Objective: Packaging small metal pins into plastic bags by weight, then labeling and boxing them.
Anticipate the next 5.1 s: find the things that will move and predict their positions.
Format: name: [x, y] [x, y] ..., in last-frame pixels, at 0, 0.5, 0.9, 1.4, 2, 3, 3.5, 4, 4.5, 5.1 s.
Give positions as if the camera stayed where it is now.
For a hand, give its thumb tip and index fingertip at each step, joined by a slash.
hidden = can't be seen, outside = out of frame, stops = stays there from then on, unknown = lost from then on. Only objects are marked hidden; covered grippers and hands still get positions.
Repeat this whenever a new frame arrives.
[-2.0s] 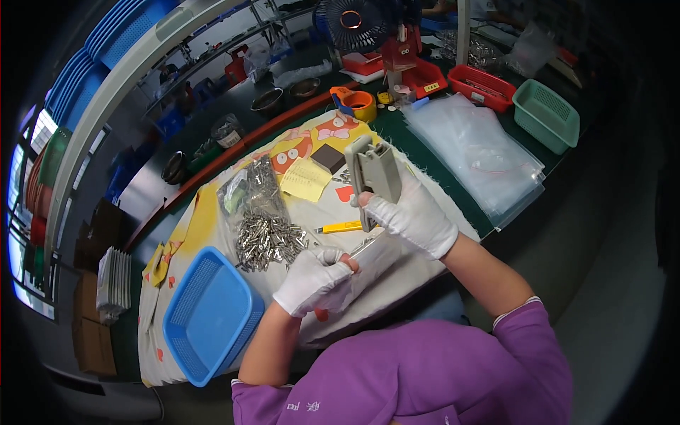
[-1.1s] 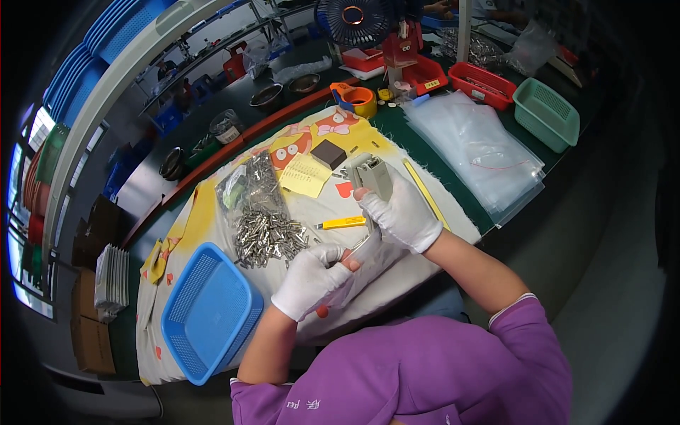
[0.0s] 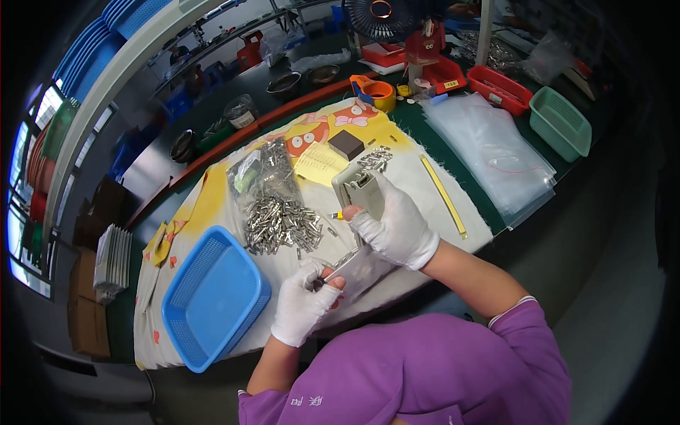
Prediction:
grey stapler: [358, 195] [359, 194] [326, 219] [326, 218] [420, 119] [434, 145] stops
clear plastic bag of metal pins: [364, 271] [365, 267] [359, 286] [360, 286] [373, 253] [374, 259] [380, 247] [363, 233] [375, 242] [375, 242]
left hand: [343, 280]/[337, 282] [341, 277]/[336, 282] [346, 276]/[334, 284] [349, 280]/[332, 281] [341, 263]/[337, 261] [333, 273]/[326, 271] [336, 255]/[321, 227] [379, 291]/[379, 254] [382, 303]/[376, 260] [382, 298]/[370, 265]
right hand: [346, 210]/[355, 178] [345, 204]/[349, 177] [311, 240]/[320, 201] [307, 236]/[315, 202] [401, 115]/[407, 119] [405, 244]/[400, 240] [407, 209]/[411, 191] [381, 271]/[376, 242] [522, 228]/[514, 227] [546, 234]/[536, 232]

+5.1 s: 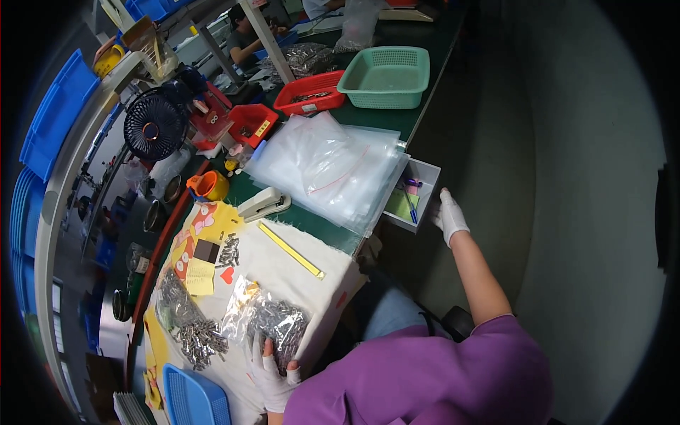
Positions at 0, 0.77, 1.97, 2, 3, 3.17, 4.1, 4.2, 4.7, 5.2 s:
black marker pen: hidden hidden [301, 301] [287, 318] [286, 319] [290, 324] [283, 298] [283, 299] [286, 306] [291, 310]
small black marker cap: hidden hidden hidden hidden [276, 351] [282, 356] [291, 359] stops
left hand: [296, 359]/[268, 340] [307, 356]/[281, 336] [304, 350]/[289, 326] [306, 347]/[296, 322] [280, 353]/[275, 351] [286, 361]/[282, 361] [291, 365]/[280, 364] stops
right hand: [445, 187]/[434, 192] [391, 212]/[402, 199] [330, 307]/[342, 309] [312, 324]/[321, 329] [267, 336]/[278, 331] [269, 339]/[286, 334] [264, 316]/[267, 307] [265, 317]/[268, 308] [269, 322]/[274, 315] [274, 326]/[280, 318]

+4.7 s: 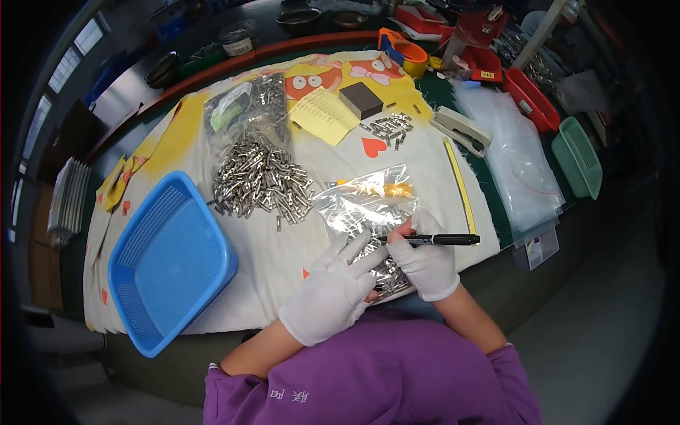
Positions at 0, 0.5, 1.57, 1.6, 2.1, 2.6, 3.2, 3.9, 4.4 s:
black marker pen: [429, 239] [424, 244] [429, 243] [431, 243] [427, 243] [432, 242] [436, 253] [440, 255] [442, 254]
right hand: [389, 236]/[401, 233] [385, 241]/[397, 240] [387, 241]/[399, 241] [387, 241]/[399, 240] [390, 240]/[403, 241] [393, 238]/[405, 238] [392, 243]/[408, 246] [395, 248]/[410, 249] [397, 244]/[412, 248]

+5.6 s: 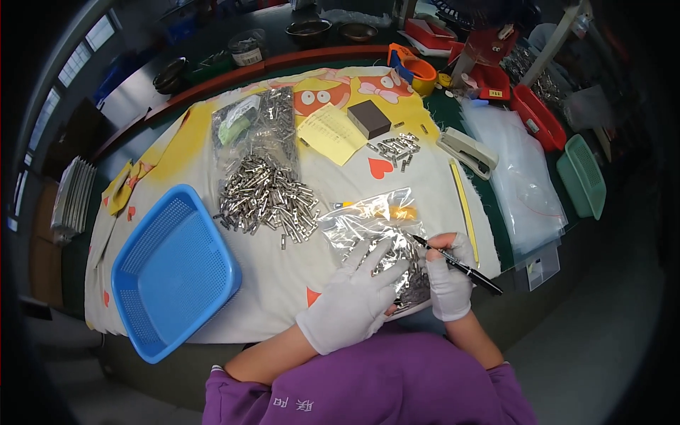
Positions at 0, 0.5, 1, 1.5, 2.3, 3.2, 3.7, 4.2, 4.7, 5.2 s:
black marker pen: [458, 265] [455, 266] [450, 270] [446, 275] [442, 276] [449, 276] [449, 274] [448, 272] [456, 282] [443, 281]
left hand: [386, 311]/[382, 302] [386, 307]/[379, 300] [382, 308]/[375, 303] [380, 316]/[377, 307] [379, 319]/[378, 306] [381, 316]/[377, 307] [379, 319]/[376, 311] [380, 316]/[374, 310] [357, 323]/[350, 316] [368, 312]/[360, 305]
right hand: [425, 250]/[433, 243] [417, 260]/[428, 257] [411, 260]/[421, 259] [404, 268]/[417, 266] [401, 267]/[415, 265] [408, 265]/[420, 267] [411, 262]/[422, 266] [414, 261]/[425, 263] [419, 267]/[432, 265] [402, 273]/[417, 272]

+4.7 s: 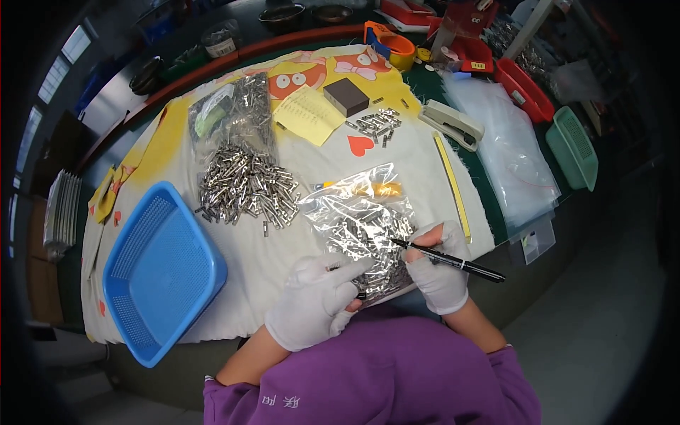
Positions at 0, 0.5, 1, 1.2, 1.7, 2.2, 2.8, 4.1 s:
black marker pen: [448, 259] [436, 259] [428, 265] [426, 265] [427, 265] [430, 265] [432, 261] [455, 261]
left hand: [349, 307]/[341, 301] [360, 295]/[351, 289] [360, 308]/[349, 299] [359, 309]/[349, 299] [357, 308]/[350, 298] [361, 305]/[349, 298] [362, 303]/[348, 298] [369, 302]/[357, 295]
right hand: [409, 245]/[422, 243] [392, 253]/[408, 251] [386, 256]/[402, 255] [385, 255]/[401, 256] [387, 254]/[402, 254] [389, 254]/[403, 254] [394, 249]/[409, 252] [419, 285]/[421, 266]

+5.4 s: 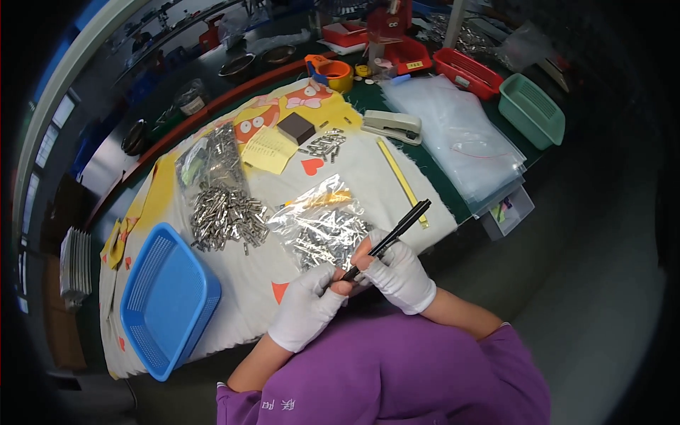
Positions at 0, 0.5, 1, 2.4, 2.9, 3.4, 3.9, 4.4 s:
black marker pen: [388, 239] [519, 210] [501, 209] hidden hidden hidden hidden hidden
yellow paper slip: [269, 150] [269, 150] [269, 150] [269, 150] [269, 150] [332, 107] [383, 195] [397, 196]
left hand: [353, 283]/[351, 278] [263, 265]/[274, 267] [261, 266]/[262, 261] [276, 273]/[274, 272] [267, 270]/[274, 274] [262, 269]/[267, 269] [363, 258]/[365, 221] [390, 238]/[377, 213]
right hand: [358, 258]/[362, 265] [527, 215]/[529, 215] [498, 212]/[499, 207] [525, 200]/[526, 199] [310, 175]/[309, 169] [370, 96]/[371, 84] [391, 224]/[386, 218] [420, 177]/[401, 152]

